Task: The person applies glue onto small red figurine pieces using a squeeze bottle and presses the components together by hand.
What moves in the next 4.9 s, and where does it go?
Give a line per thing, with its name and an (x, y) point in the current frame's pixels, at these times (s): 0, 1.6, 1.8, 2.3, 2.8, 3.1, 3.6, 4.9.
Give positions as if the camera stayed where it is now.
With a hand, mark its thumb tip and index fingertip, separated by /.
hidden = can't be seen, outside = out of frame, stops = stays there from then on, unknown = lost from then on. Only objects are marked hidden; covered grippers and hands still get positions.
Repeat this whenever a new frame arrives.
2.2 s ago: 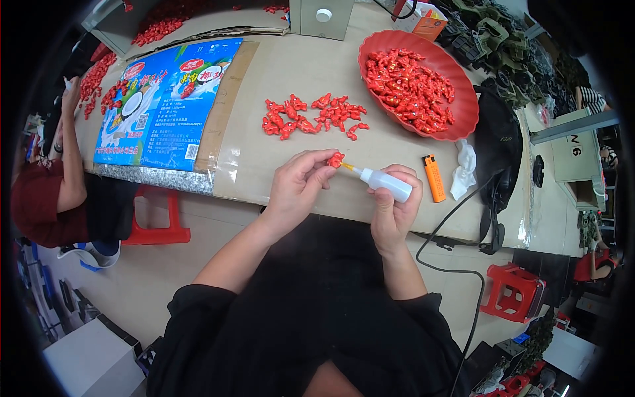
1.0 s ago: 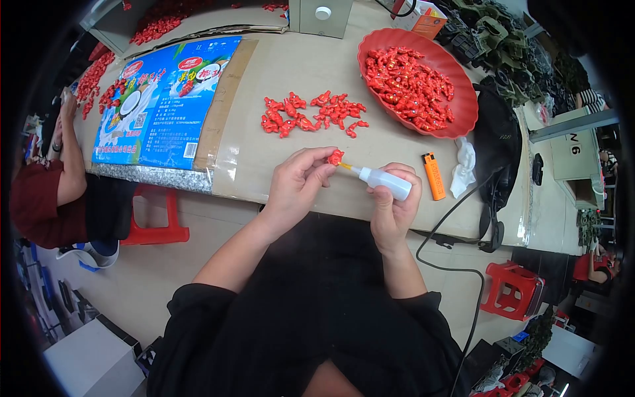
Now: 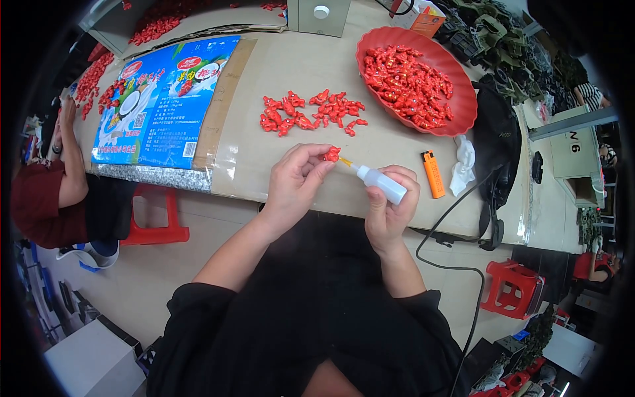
white glue squeeze bottle: (382, 184) (382, 184) (409, 168) (407, 155) stops
red figurine body: (332, 154) hidden (332, 153) (330, 150) (330, 156) (337, 173) (346, 186) (340, 184)
small red figurine part: (349, 130) (349, 130) (349, 130) (349, 130) (360, 155) (367, 172) (359, 187) (348, 188)
right hand: (371, 189)/(390, 175) (373, 187)/(388, 176) (402, 172)/(415, 163) (406, 162)/(429, 154) (355, 140)/(356, 132) (378, 170)/(372, 167) (371, 187)/(365, 184) (357, 190)/(355, 185)

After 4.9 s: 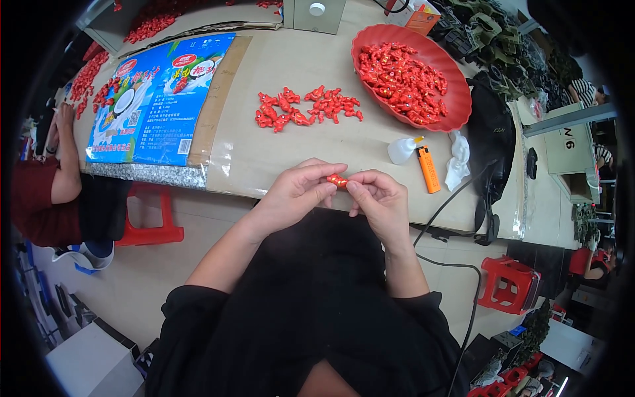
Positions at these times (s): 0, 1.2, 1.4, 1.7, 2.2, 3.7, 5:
left hand: (332, 183)/(347, 172) (335, 185)/(350, 169) (336, 185)/(349, 167) (336, 184)/(350, 167) (337, 183)/(350, 168) (333, 186)/(348, 158) (337, 187)/(342, 180)

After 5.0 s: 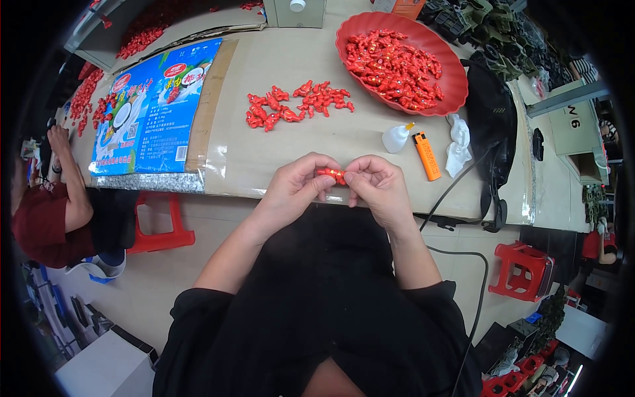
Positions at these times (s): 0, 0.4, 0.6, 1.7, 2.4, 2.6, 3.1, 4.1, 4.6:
white glue squeeze bottle: (396, 139) (396, 139) (396, 139) (396, 139) (396, 139) (396, 139) (399, 150) (397, 143) (396, 157)
red figurine body: (331, 175) (331, 177) (334, 177) (339, 147) hidden hidden hidden hidden hidden
small red figurine part: (342, 179) (341, 181) (346, 177) (350, 149) hidden hidden hidden hidden hidden
red figurine body: (290, 116) (290, 116) (290, 116) (290, 116) (290, 116) (296, 121) (318, 140) (329, 145) (331, 150)
left hand: (332, 181)/(337, 173) (331, 183)/(336, 177) (332, 183)/(335, 174) (335, 150)/(334, 123) (289, 101)/(290, 88) (292, 122)/(293, 108) (313, 140)/(319, 134) (332, 159)/(330, 143) (332, 163)/(331, 148)
right hand: (348, 176)/(347, 173) (348, 179)/(347, 176) (352, 180)/(352, 176) (399, 176)/(404, 171) (405, 169)/(416, 158) (402, 154)/(420, 139) (403, 152)/(402, 135) (410, 147)/(404, 134) (399, 162)/(400, 149)

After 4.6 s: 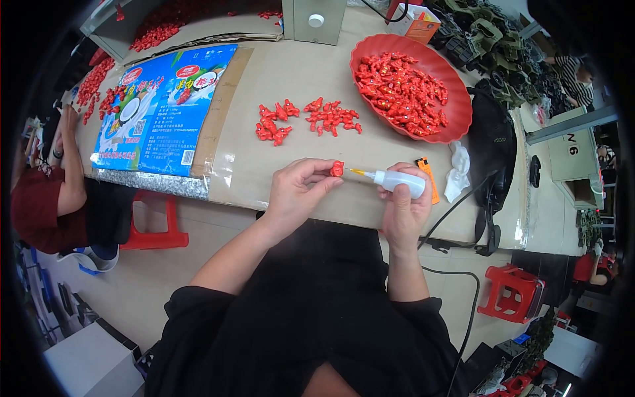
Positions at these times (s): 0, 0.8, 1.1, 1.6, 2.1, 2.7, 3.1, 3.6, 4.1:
right hand: (402, 187)/(403, 174) (388, 194)/(394, 179) (387, 192)/(394, 179) unknown

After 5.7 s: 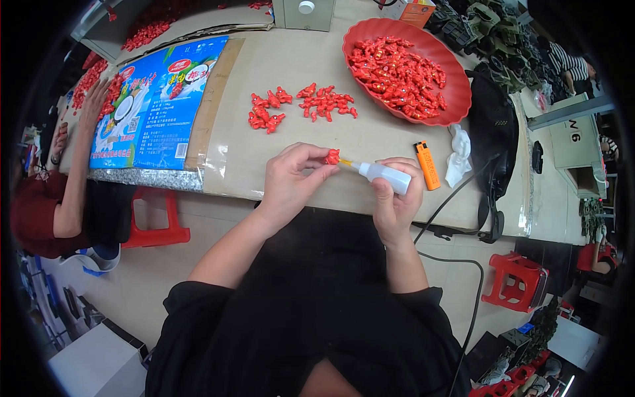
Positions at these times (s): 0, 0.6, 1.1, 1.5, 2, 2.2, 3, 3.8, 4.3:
white glue squeeze bottle: (385, 177) (387, 177) (386, 178) (385, 176) (384, 176) (390, 176) (400, 147) stops
red figurine body: (332, 157) (333, 156) (333, 156) (333, 157) (333, 158) (333, 156) (309, 148) (331, 171) (343, 183)
right hand: (375, 180)/(391, 166) (375, 179)/(393, 165) (376, 180)/(391, 168) (375, 179)/(390, 166) (374, 179)/(390, 166) (386, 176)/(396, 165) (368, 154)/(381, 146) (374, 170)/(366, 167) (365, 183)/(361, 181)

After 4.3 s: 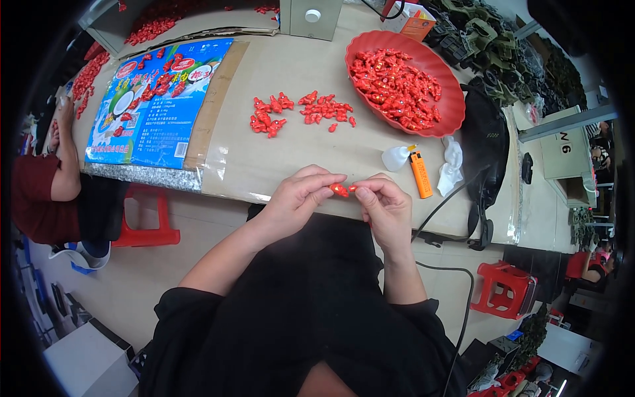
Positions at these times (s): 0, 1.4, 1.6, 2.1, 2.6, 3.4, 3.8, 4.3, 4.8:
red figurine body: (339, 190) (340, 195) (339, 195) (337, 192) (335, 186) (331, 182) stops
small red figurine part: (352, 189) (347, 197) (346, 197) (342, 194) (344, 188) (339, 187) stops
left hand: (330, 193)/(345, 181) (332, 197)/(348, 184) (332, 199)/(349, 185) (330, 197)/(347, 184) (330, 187)/(337, 177) stops
right hand: (361, 190)/(357, 188) (356, 196)/(355, 195) (354, 196)/(354, 196) (348, 193)/(349, 194) (353, 186)/(348, 185) (346, 186)/(344, 188) stops

